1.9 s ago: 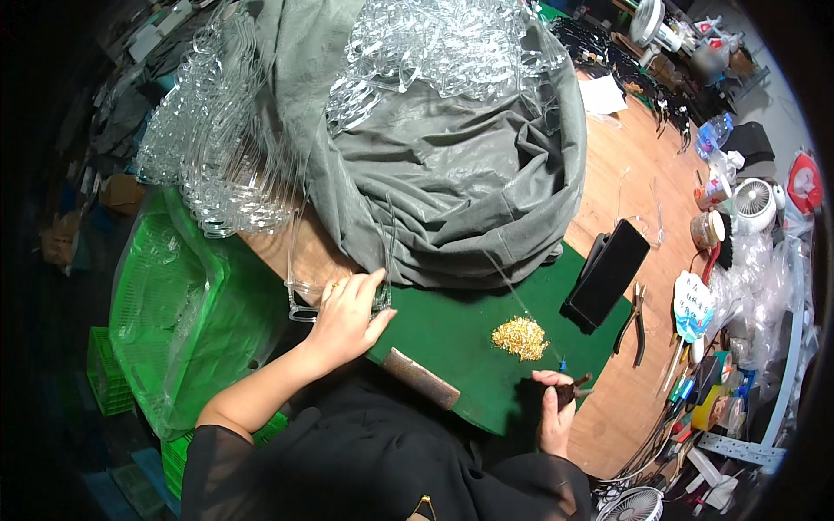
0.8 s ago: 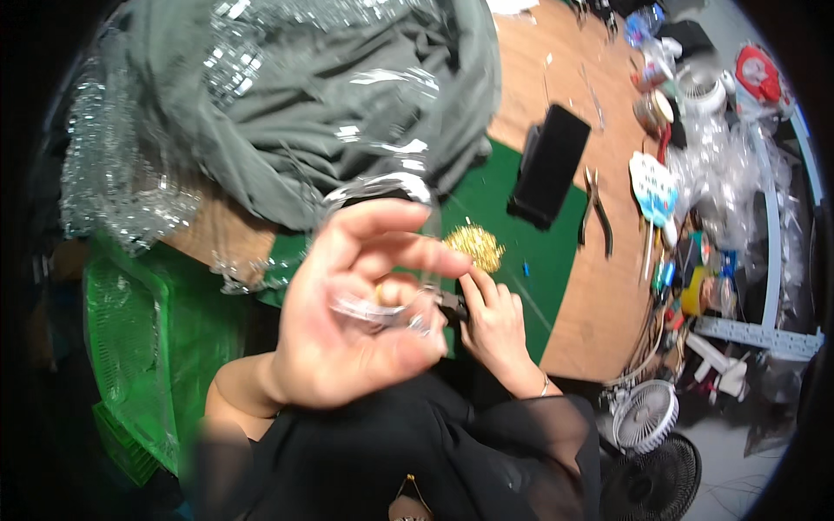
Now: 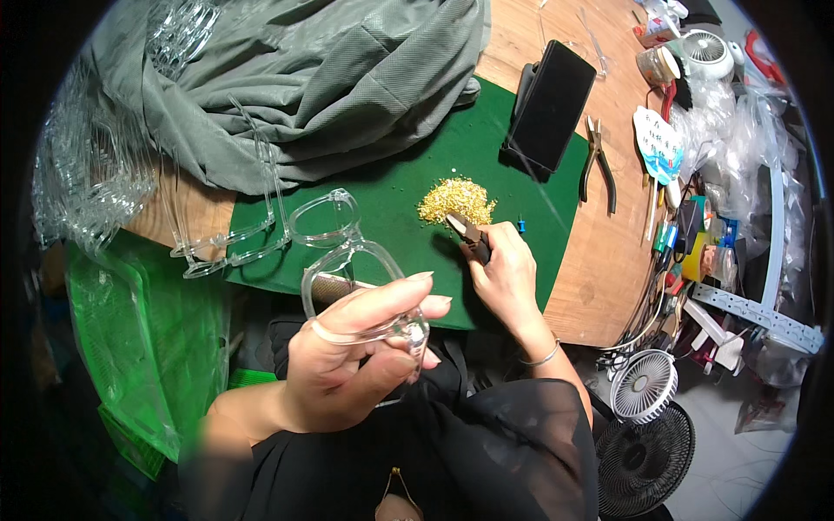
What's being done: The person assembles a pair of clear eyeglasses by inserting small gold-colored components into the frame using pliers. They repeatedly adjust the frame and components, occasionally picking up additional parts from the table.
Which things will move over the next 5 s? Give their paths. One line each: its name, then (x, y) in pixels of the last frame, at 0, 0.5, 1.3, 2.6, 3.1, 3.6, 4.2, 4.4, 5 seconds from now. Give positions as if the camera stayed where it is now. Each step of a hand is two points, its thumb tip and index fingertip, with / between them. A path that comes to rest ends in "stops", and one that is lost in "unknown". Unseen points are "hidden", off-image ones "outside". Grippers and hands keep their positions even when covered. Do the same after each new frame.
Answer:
brown-jawed pliers with dark handles: (473, 238) (543, 270) (539, 380) (525, 381) (540, 390) (552, 386) (474, 358) (477, 354) (507, 349)
clear eyeglass frame: (352, 247) (378, 273) (395, 287) (389, 284) (398, 291) (397, 292) (387, 290) (393, 288) (357, 257)
left hand: (404, 355)/(411, 266) (449, 369)/(445, 260) (453, 392)/(464, 284) (452, 396)/(465, 290) (455, 404)/(465, 292) (447, 397)/(459, 296) (444, 377)/(454, 293) (440, 371)/(450, 292) (439, 360)/(416, 244)
right hand: (473, 252)/(479, 239) (494, 277)/(500, 276) (449, 357)/(466, 344) (451, 365)/(463, 344) (450, 372)/(467, 353) (474, 363)/(483, 340) (451, 382)/(465, 373) (448, 370)/(472, 362) (476, 375)/(472, 385)

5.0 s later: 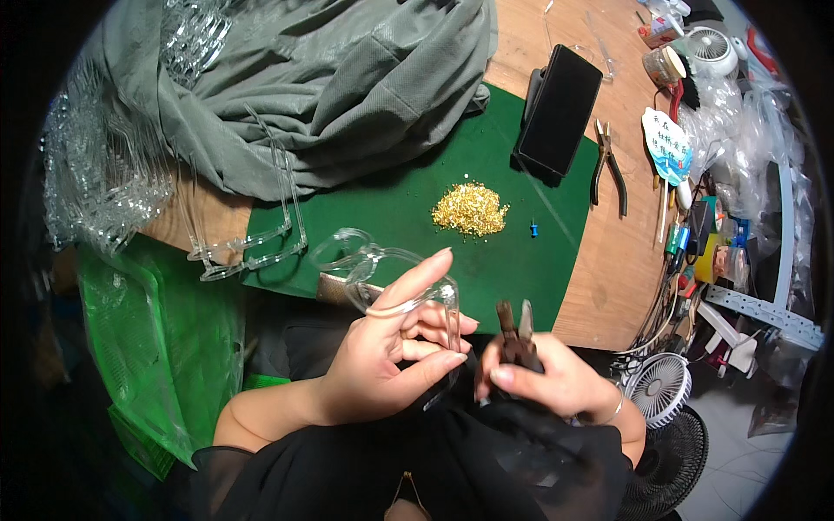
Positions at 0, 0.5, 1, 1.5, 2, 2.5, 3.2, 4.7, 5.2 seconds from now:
brown-jawed pliers with dark handles: (519, 349) (450, 363) (446, 353) (480, 342) (483, 240) (554, 308) (547, 364) (534, 378) (540, 378)
clear eyeglass frame: (371, 260) (319, 273) (316, 339) (311, 239) (371, 265) (403, 272) (405, 285) (410, 288) (416, 290)
left hand: (451, 361)/(429, 248) (418, 343)/(413, 270) (441, 338)/(411, 281) (406, 293)/(338, 199) (431, 367)/(436, 294) (465, 367)/(461, 267) (466, 399)/(479, 292) (461, 400)/(474, 298) (459, 394)/(472, 299)
right hand: (488, 376)/(485, 385) (432, 394)/(424, 420) (426, 373)/(435, 417) (464, 363)/(459, 358) (484, 253)/(489, 238) (486, 305)/(501, 302) (470, 362)/(487, 343) (464, 364)/(478, 349) (464, 369)/(481, 345)

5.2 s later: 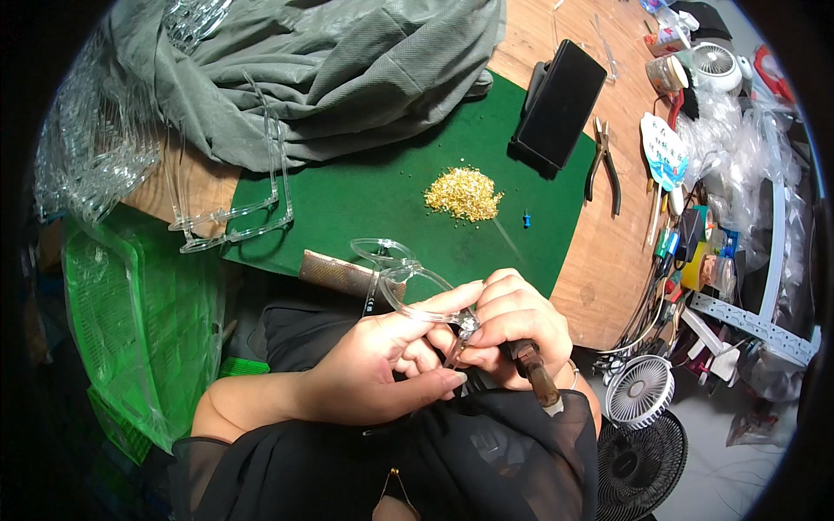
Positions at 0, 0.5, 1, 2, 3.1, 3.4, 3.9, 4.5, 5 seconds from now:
brown-jawed pliers with dark handles: (536, 371) (482, 349) (476, 365) (489, 324) (477, 222) (472, 221) (510, 241) (523, 365) (517, 371)
clear eyeglass frame: (407, 271) (430, 261) (449, 246) (435, 228) (412, 204) (402, 197) (444, 199) (438, 214) (440, 217)
left hand: (446, 384)/(465, 284) (445, 377)/(473, 297) (462, 395)/(500, 339) (462, 368)/(474, 279) (424, 406)/(441, 337) (412, 337)/(406, 261) (443, 332)/(388, 183) (444, 341)/(389, 207) (445, 342)/(391, 214)
right hand: (454, 357)/(474, 333) (478, 347)/(481, 323) (473, 341)/(485, 328) (477, 326)/(485, 298) (481, 243)/(487, 227) (475, 241)/(482, 223) (476, 255)/(486, 247) (440, 336)/(461, 323) (439, 342)/(458, 327)

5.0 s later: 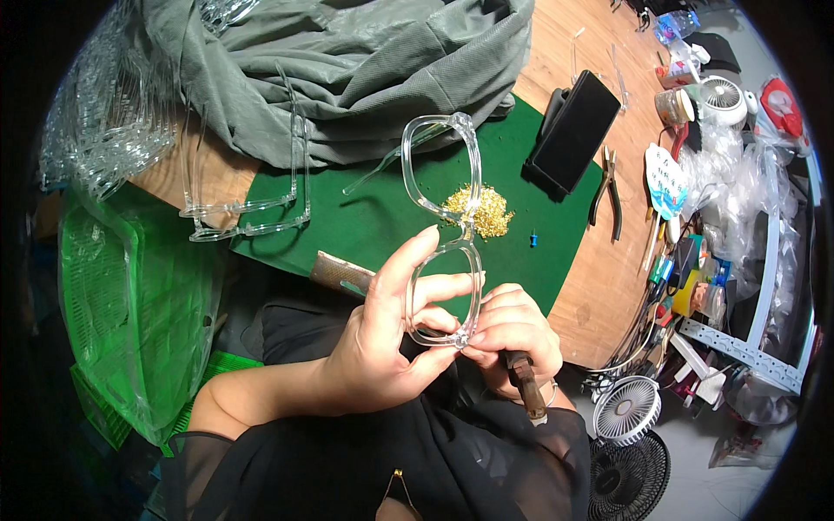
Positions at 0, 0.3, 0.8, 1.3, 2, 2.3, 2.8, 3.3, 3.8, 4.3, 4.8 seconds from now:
brown-jawed pliers with dark handles: (524, 379) (527, 388) (484, 354) (476, 361) (470, 365) (483, 375) (501, 355) (444, 365) (446, 365) (485, 347) (489, 240)
clear eyeglass frame: (463, 232) (469, 237) (488, 264) (501, 284) (519, 303) (532, 316) (432, 215) (385, 246) (381, 276) (382, 163) (427, 226)
left hand: (455, 349)/(420, 225) (456, 352)/(429, 227) (456, 375)/(443, 242) (469, 399)/(470, 278) (473, 383)/(485, 319) (466, 382)/(495, 322) (451, 335)/(416, 227) (417, 318)/(411, 300) (405, 349)/(398, 282) (424, 289)/(372, 199) (427, 343)/(366, 200)
right hand: (451, 349)/(471, 336) (449, 355)/(472, 340) (478, 354)/(483, 324) (480, 362)/(476, 323) (486, 342)/(484, 326) (483, 345)/(480, 327) (473, 377)/(462, 364) (435, 391)/(402, 407) (445, 388)/(428, 417) (464, 361)/(452, 359) (483, 258)/(496, 243)

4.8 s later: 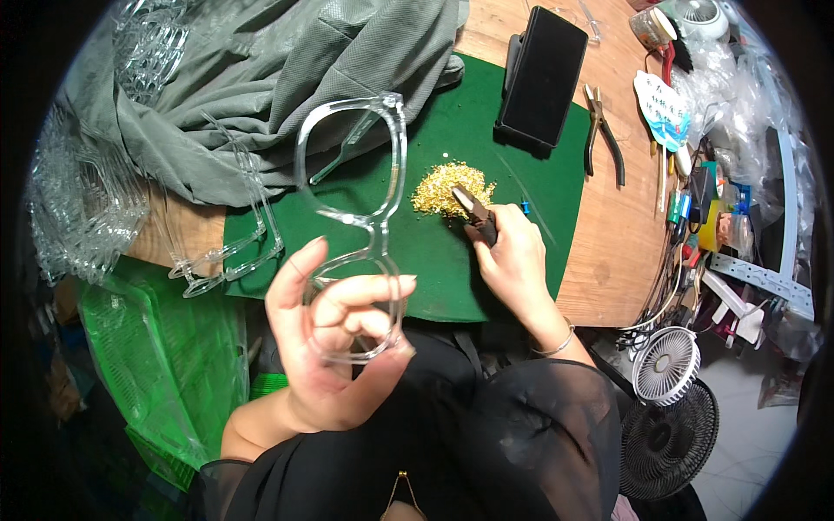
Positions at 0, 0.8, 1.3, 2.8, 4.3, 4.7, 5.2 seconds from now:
brown-jawed pliers with dark handles: (478, 218) (537, 386) (536, 393) (477, 355) (483, 377) (496, 319) (463, 226)
clear eyeglass frame: (374, 238) (448, 246) (456, 253) (477, 278) (377, 246) (379, 215) (363, 240)
left hand: (406, 357)/(300, 232) (456, 369)/(399, 254) (457, 375)/(409, 258) (468, 394)/(433, 289) (428, 329)/(369, 272) (431, 342)/(343, 217) (396, 347)/(312, 224)
right hand: (477, 238)/(487, 219) (445, 363)/(463, 350) (453, 379)/(462, 358) (484, 352)/(469, 324) (466, 408)/(450, 413) (473, 337)/(474, 326) (470, 238)/(469, 222)

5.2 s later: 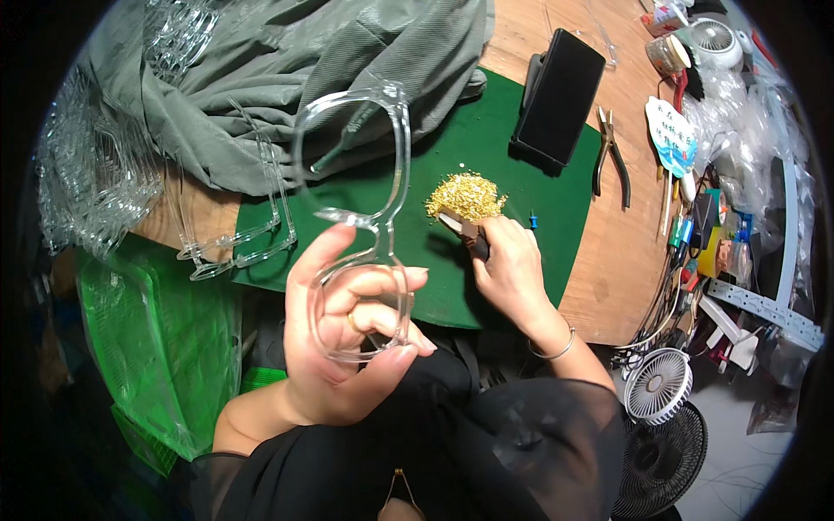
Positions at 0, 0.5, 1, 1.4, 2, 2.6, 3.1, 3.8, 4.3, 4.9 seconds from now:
brown-jawed pliers with dark handles: (470, 234) (475, 230) (551, 362) (563, 372) (565, 363) (503, 354) (498, 355) (496, 345) (490, 330) (465, 223)
clear eyeglass frame: (380, 238) (418, 335) (425, 362) (432, 367) (426, 372) (414, 375) (416, 375) (410, 369) (389, 350) (373, 349)
left hand: (403, 345)/(334, 218) (428, 340)/(426, 327) (454, 380)/(472, 313) (451, 397)/(478, 327) (449, 401)/(475, 332) (447, 391)/(459, 342) (448, 386)/(456, 338) (450, 372)/(459, 330) (417, 361)/(424, 305) (401, 365)/(410, 297)
right hand: (476, 247)/(478, 230) (472, 246)/(478, 232) (471, 323)/(491, 310) (471, 345)/(492, 328) (476, 352)/(490, 331) (482, 383)/(480, 378) (474, 378)/(485, 376) (477, 369)/(469, 376) (478, 349)/(481, 335) (470, 240)/(471, 222)

